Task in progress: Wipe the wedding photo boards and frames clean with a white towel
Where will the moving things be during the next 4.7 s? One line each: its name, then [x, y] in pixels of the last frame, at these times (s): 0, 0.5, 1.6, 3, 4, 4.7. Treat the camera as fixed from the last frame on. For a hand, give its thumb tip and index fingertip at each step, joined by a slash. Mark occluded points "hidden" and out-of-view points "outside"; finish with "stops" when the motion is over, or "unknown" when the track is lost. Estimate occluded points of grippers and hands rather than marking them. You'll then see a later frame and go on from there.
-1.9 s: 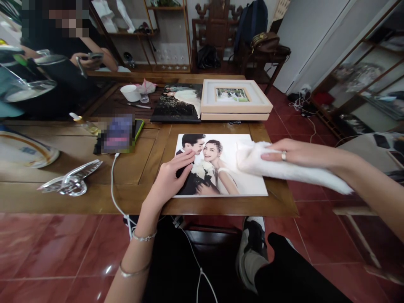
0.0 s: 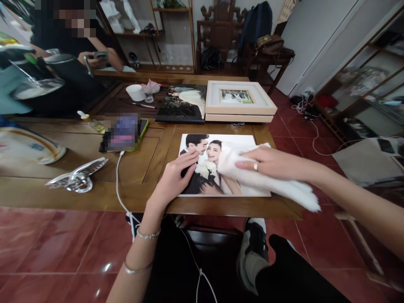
white towel: [256, 171] [246, 160] [236, 186] [235, 146] [216, 145] [252, 145]
right hand: [235, 162]/[247, 173] [227, 162]/[236, 173] [233, 215]/[221, 218] [216, 138]/[222, 151] [194, 137]/[201, 149] [246, 137]/[254, 149]

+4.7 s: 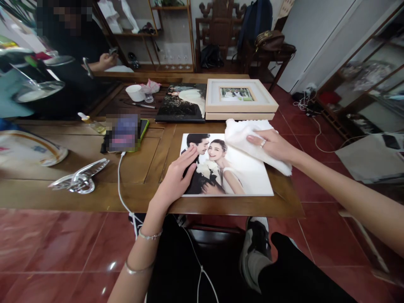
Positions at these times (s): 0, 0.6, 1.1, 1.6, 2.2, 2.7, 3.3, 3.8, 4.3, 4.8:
white towel: [254, 143] [272, 179] [256, 144] [271, 201] [255, 142] [263, 198] [244, 141] [252, 208] [239, 146] [242, 201]
right hand: [247, 136]/[255, 147] [264, 183]/[274, 195] [248, 135]/[248, 145] [271, 206]/[271, 214] [247, 131]/[248, 141] [254, 205]/[260, 215] [232, 129]/[241, 141] [238, 219]/[243, 231] [223, 133]/[229, 144] [224, 208]/[238, 224]

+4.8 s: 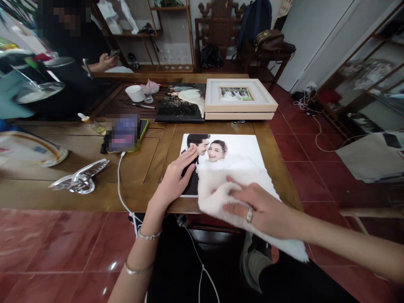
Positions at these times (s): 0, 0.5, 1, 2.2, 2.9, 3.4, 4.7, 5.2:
white towel: [241, 200] [232, 149] [233, 166] [214, 175] [234, 148] [222, 139] [276, 163] [279, 165]
left hand: [196, 164]/[203, 150] [196, 164]/[203, 150] [196, 164]/[202, 150] [177, 161]/[187, 141] [197, 166]/[205, 156] stops
right hand: [224, 207]/[238, 223] [217, 135]/[224, 148] [216, 159]/[231, 172] [189, 180]/[212, 187] [217, 129]/[221, 141] [206, 125]/[211, 137] [260, 147]/[260, 158] [263, 148]/[264, 160]

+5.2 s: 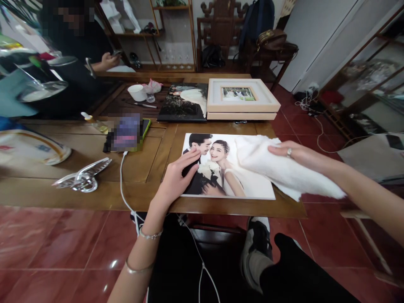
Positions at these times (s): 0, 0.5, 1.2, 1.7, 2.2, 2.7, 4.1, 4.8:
white towel: [281, 166] [289, 185] [270, 186] [252, 158] [252, 188] [241, 161] [218, 160] [250, 161]
left hand: [199, 165]/[205, 155] [199, 166]/[205, 155] [199, 166]/[204, 154] [199, 166]/[205, 155] [199, 166]/[205, 155] [199, 165]/[205, 154] [184, 164]/[191, 142] [199, 166]/[205, 154]
right hand: [265, 148]/[266, 161] [262, 168]/[268, 181] [248, 173]/[254, 187] [236, 136]/[238, 144] [234, 173]/[243, 187] [224, 138]/[229, 148] [200, 140]/[211, 153] [230, 137]/[232, 145]

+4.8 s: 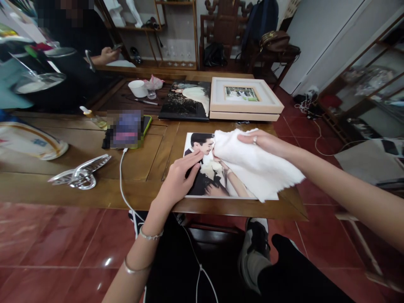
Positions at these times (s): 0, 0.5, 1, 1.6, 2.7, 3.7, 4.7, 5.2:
white towel: [254, 162] [249, 143] [267, 125] [258, 189] [251, 174] [243, 176] [258, 162] [278, 166]
white wedding photo board with gold stand: [227, 165] [227, 165] [227, 165] [227, 165] [227, 165] [227, 165] [228, 166] [245, 155]
left hand: [201, 165]/[208, 154] [201, 166]/[208, 154] [201, 166]/[208, 155] [201, 166]/[208, 156] [200, 166]/[207, 157] [200, 165]/[206, 156] [170, 146]/[181, 141] [135, 149]/[174, 125]
right hand: [234, 137]/[236, 146] [244, 143]/[237, 125] [271, 144]/[252, 141] [256, 225]/[244, 225] [240, 207]/[235, 207] [234, 208]/[226, 207] [246, 187]/[242, 187] unknown

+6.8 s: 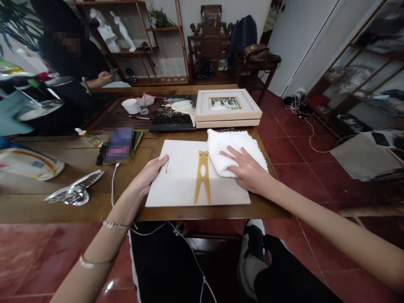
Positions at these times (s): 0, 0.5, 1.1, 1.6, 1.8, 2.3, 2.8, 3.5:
white towel: [235, 153] [234, 151] [232, 146] [245, 194] [240, 180] [232, 144] [238, 176] [240, 181]
left hand: [170, 159]/[176, 160] [179, 167]/[171, 156] [179, 172]/[182, 158] [176, 170]/[182, 158] stops
right hand: [242, 171]/[226, 172] [237, 171]/[222, 169] [226, 167]/[216, 161] [238, 230]/[227, 227] [240, 213]/[226, 210] [228, 160]/[217, 158] [240, 206]/[227, 206] [232, 213]/[221, 210]

